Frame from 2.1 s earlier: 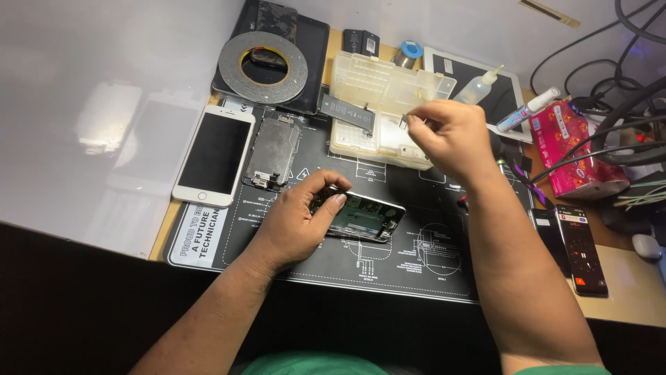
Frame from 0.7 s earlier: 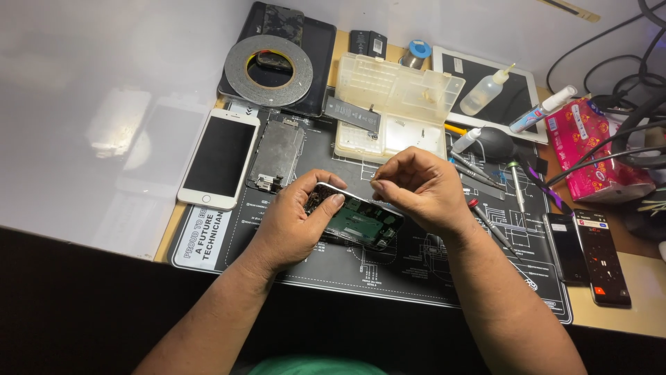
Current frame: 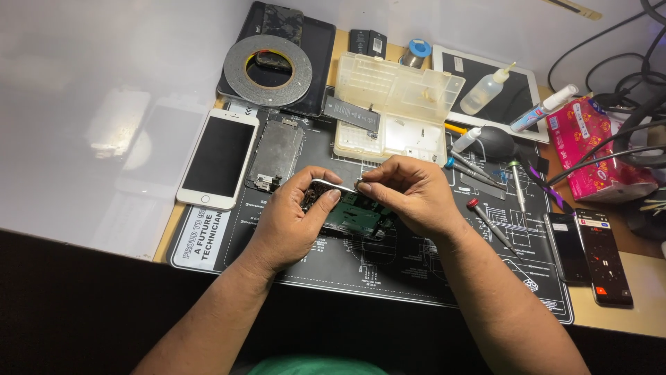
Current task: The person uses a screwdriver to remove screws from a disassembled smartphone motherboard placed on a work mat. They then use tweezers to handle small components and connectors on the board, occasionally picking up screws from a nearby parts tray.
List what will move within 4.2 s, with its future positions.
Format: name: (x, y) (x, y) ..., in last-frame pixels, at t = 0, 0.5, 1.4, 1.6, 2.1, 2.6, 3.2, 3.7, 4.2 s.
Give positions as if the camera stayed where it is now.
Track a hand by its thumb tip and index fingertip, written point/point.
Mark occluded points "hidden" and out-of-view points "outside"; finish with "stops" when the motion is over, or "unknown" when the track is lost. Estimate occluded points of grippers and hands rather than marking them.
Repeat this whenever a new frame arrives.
opened smartphone chassis with motherboard: (352, 210) (357, 211) (352, 209) (351, 209) (350, 209) (350, 211) (356, 217) (376, 226) (379, 225)
left hand: (333, 197)/(337, 189) (337, 196)/(342, 191) (336, 196)/(340, 187) (337, 195)/(341, 186) (335, 194)/(341, 187) (331, 192)/(336, 186) (344, 205)/(339, 186) (375, 249)/(362, 200) (376, 248)/(370, 211)
right hand: (363, 189)/(363, 177) (396, 168)/(392, 155) (361, 186)/(355, 180) (365, 186)/(353, 185) (369, 194)/(355, 185) (371, 194)/(352, 191) (378, 192)/(373, 192) (400, 195)/(394, 195) (458, 174)/(472, 189)

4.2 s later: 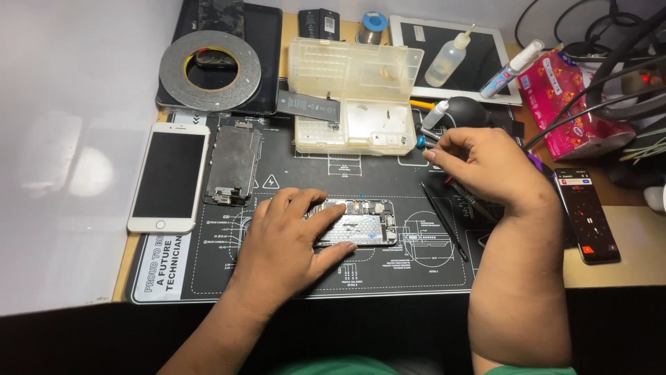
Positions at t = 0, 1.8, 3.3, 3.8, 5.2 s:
opened smartphone chassis with motherboard: (352, 223) (347, 208) (346, 214) (346, 215) (358, 213)
red-capped silver screwdriver: (470, 200) (470, 200) (470, 200) (472, 202) (462, 102)
black tweezers: (444, 220) (444, 220) (437, 213) (443, 205) (443, 205)
left hand: (352, 248)/(341, 209) (336, 232)/(322, 185) (337, 230)/(324, 183) (330, 219)/(312, 185) (337, 231)/(327, 186)

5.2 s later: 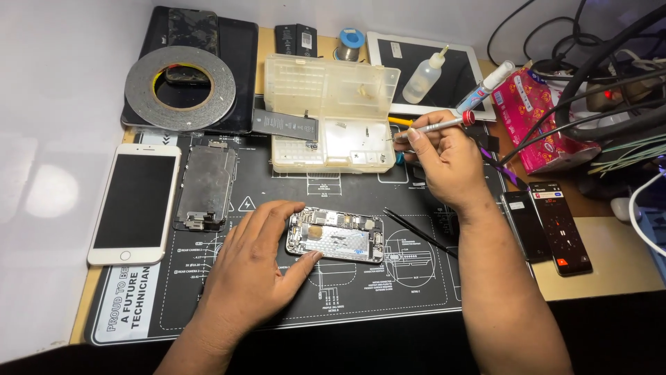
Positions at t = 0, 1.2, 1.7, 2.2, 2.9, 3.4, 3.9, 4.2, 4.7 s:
red-capped silver screwdriver: (436, 126) (395, 138) (410, 137) (424, 134) (314, 146) (317, 141) (338, 175) (328, 185) (327, 188)
left hand: (314, 255)/(303, 208) (319, 254)/(308, 207) (318, 255)/(309, 208) (317, 256)/(306, 210) (312, 257)/(299, 211) (311, 257)/(295, 209) (280, 233)/(278, 211) (280, 227)/(285, 217) (283, 233)/(284, 227)
right hand: (412, 133)/(414, 129) (382, 145)/(377, 136) (394, 141)/(390, 132) (404, 139)/(405, 130) (304, 157)/(303, 145) (306, 151)/(307, 144) (329, 184)/(323, 184) (319, 193)/(314, 192) (318, 192)/(313, 190)

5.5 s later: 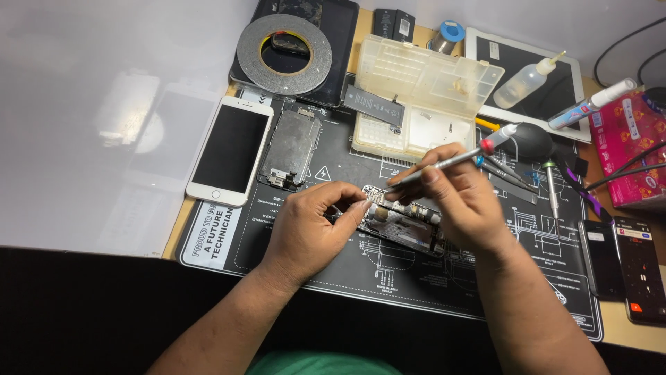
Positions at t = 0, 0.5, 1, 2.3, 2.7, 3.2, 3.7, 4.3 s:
red-capped silver screwdriver: (437, 167) (532, 154) (525, 162) (485, 163) (510, 149) stops
left hand: (363, 204)/(367, 205) (428, 197)/(420, 198) (441, 189)/(439, 194) (424, 181)/(427, 177) (430, 186)/(434, 173) (441, 179)/(445, 175) stops
right hand: (429, 172)/(421, 168) (519, 157)/(513, 164) (515, 162)/(506, 167) (472, 166)/(464, 168) (489, 156)/(482, 155) stops

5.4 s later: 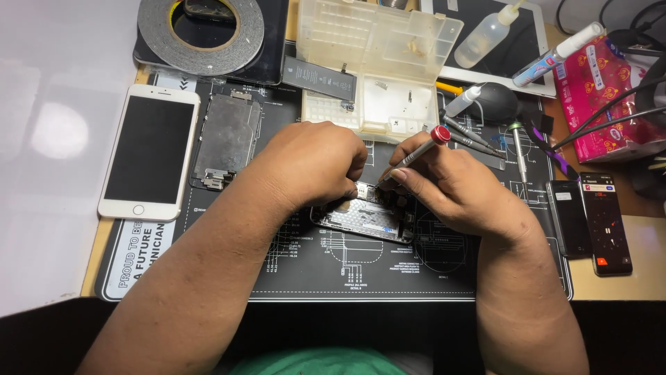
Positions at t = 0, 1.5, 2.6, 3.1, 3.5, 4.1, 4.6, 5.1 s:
red-capped silver screwdriver: (413, 156) (396, 169) (388, 172) (390, 172) (392, 169) (393, 169) (393, 169) (523, 116)
left hand: (352, 194)/(350, 181) (352, 192)/(350, 181) (341, 195)/(346, 184) (339, 198)/(346, 185) (340, 195)/(346, 186) (339, 198)/(345, 185) (340, 197)/(345, 185) (373, 120)/(373, 120)
right hand: (400, 166)/(390, 159) (382, 181)/(383, 171) (395, 169)/(393, 141) (394, 165)/(394, 134) (403, 167)/(397, 130) (401, 170)/(400, 130) (405, 166)/(411, 126) (535, 99)/(605, 51)

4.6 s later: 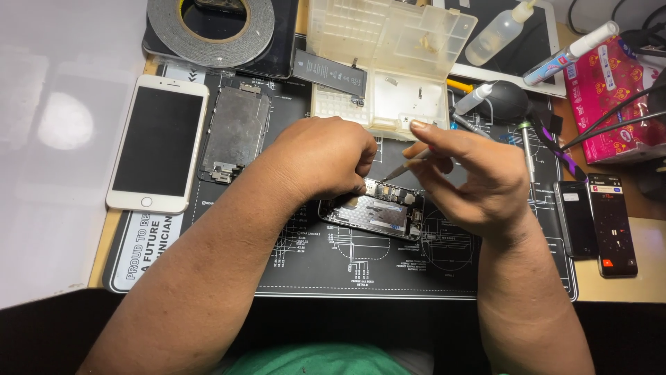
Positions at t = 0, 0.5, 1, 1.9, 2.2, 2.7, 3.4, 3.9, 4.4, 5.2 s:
red-capped silver screwdriver: (404, 167) (538, 115) (547, 108) (511, 132) (519, 154) (520, 153) (540, 115) (416, 151) (377, 181) (356, 205)
left hand: (348, 193)/(353, 181) (385, 116)/(385, 116) outside/(297, 57) outside/(271, 48) (340, 61)/(342, 64) (356, 106)/(354, 100) (359, 86)/(349, 86) (378, 112)/(379, 122) (353, 57)/(329, 90) (365, 70)/(342, 94)
right hand: (416, 163)/(423, 123) (550, 98)/(626, 51) (555, 80)/(631, 39) (502, 114)/(542, 60) (508, 134)/(530, 86) (510, 136)/(531, 91) (537, 103)/(543, 79) (401, 133)/(402, 117) (365, 166)/(361, 150) (345, 197)/(331, 185)

